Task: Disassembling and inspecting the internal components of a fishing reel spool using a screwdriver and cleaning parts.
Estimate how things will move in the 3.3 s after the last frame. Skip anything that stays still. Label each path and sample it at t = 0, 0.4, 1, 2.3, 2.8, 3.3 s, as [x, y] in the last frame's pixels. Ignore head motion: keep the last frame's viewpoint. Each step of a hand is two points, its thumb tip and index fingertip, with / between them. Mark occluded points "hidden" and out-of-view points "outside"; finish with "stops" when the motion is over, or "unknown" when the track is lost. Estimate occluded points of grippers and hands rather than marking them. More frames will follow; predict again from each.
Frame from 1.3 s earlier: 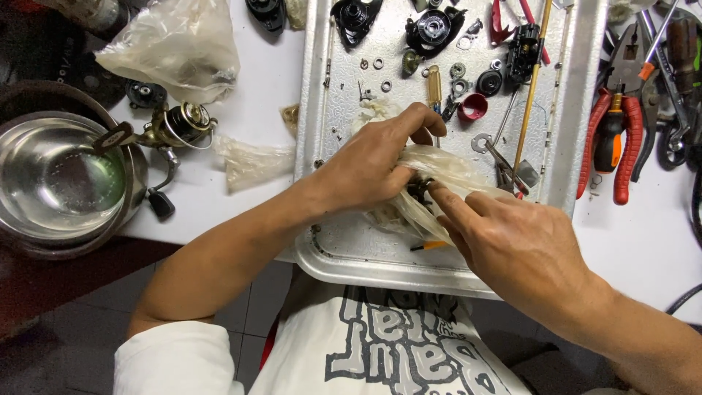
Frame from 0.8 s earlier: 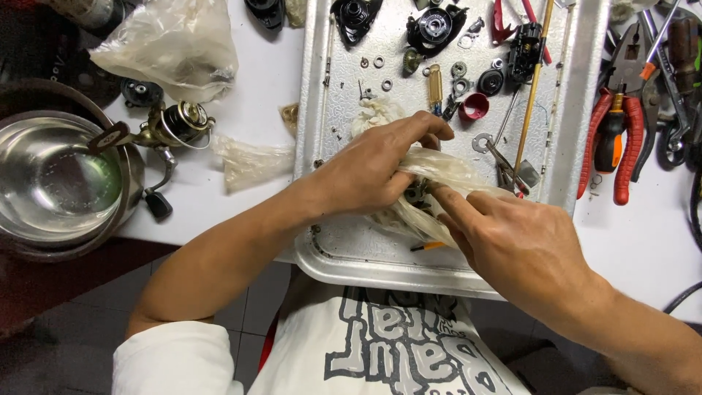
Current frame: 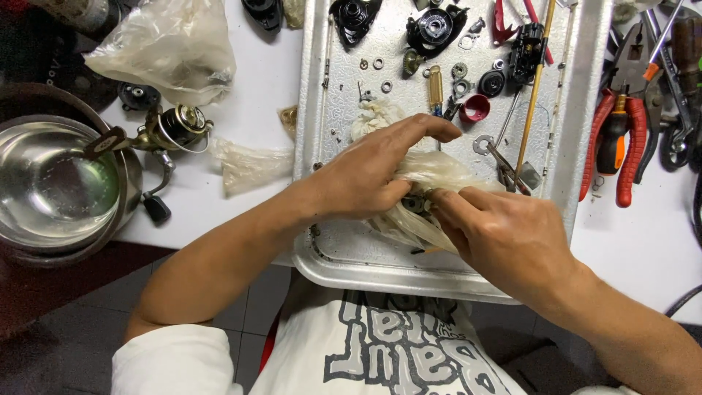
translucent plastic bag of small reel parts: [424, 201] [423, 205] [420, 205] [414, 199] [414, 219] [413, 226]
left hand: [400, 178]/[457, 135] [403, 195]/[466, 152] [385, 194]/[455, 148] [391, 183]/[456, 135] [389, 204]/[450, 166] [386, 234]/[454, 176]
right hand: [440, 207]/[442, 203] [437, 206]/[454, 212] [432, 218]/[440, 195] [429, 192]/[436, 183] [409, 253]/[421, 238] [415, 254]/[432, 241]

